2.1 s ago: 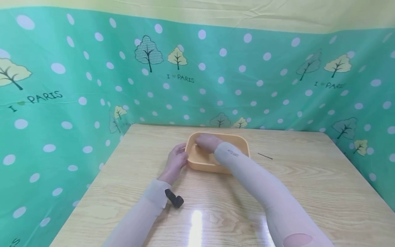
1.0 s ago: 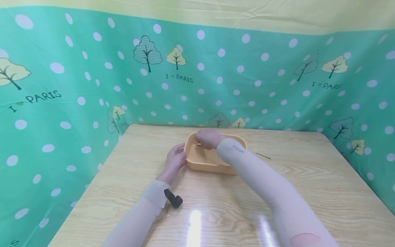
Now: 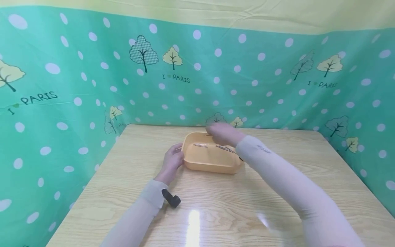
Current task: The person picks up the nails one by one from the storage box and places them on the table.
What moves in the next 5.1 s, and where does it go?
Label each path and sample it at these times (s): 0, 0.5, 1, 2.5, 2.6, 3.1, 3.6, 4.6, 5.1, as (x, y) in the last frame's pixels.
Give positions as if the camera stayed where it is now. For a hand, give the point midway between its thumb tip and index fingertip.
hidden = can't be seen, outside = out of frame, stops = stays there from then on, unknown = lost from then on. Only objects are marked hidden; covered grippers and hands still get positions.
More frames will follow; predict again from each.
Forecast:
thin black nail: (208, 135) (224, 136) (238, 140) (256, 154) (257, 155) (258, 158) stops
right hand: (211, 136) (224, 139) (238, 142) (256, 155) (256, 157) (256, 159) (257, 159) (252, 148) (240, 142)

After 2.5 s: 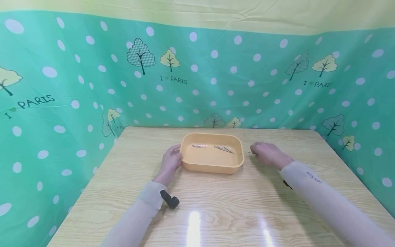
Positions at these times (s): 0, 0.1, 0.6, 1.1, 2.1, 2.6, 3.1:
right hand: (254, 155) (254, 156) (254, 159) (255, 159) (250, 147) (238, 142) (227, 140)

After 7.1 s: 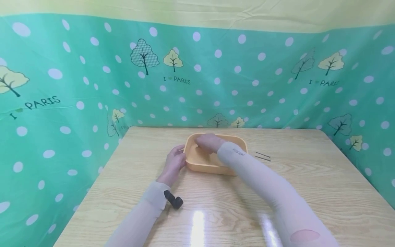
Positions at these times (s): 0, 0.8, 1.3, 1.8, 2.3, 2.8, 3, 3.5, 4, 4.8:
thin black nail: hidden hidden hidden (223, 146) (239, 147) (249, 153) (253, 153) (259, 158) (261, 160) (261, 161)
right hand: (197, 148) (203, 145) (215, 147) (224, 149) (240, 150) (249, 155) (253, 156) (259, 160) (259, 164) (259, 164)

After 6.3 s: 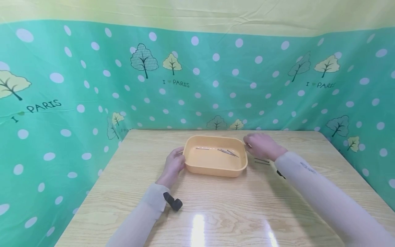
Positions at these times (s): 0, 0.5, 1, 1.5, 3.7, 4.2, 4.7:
right hand: (246, 147) (235, 143) (222, 141) (212, 144) unknown

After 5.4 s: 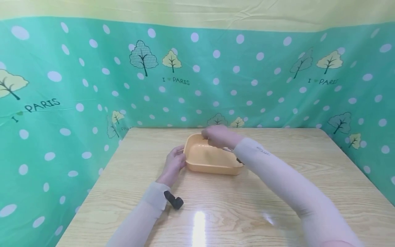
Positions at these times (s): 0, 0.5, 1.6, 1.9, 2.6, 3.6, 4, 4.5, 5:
thin black nail: hidden (216, 141) (241, 149) (247, 152) (258, 160) (263, 163) stops
right hand: (207, 142) (218, 144) (241, 152) (246, 155) (258, 162) (262, 165) (262, 165) (257, 159) (252, 145)

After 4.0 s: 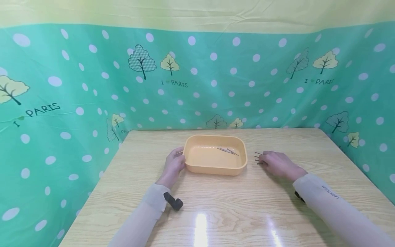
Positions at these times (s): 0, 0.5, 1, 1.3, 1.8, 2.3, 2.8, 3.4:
right hand: (261, 165) (255, 159) (251, 146) (250, 146) (245, 149) (244, 150) stops

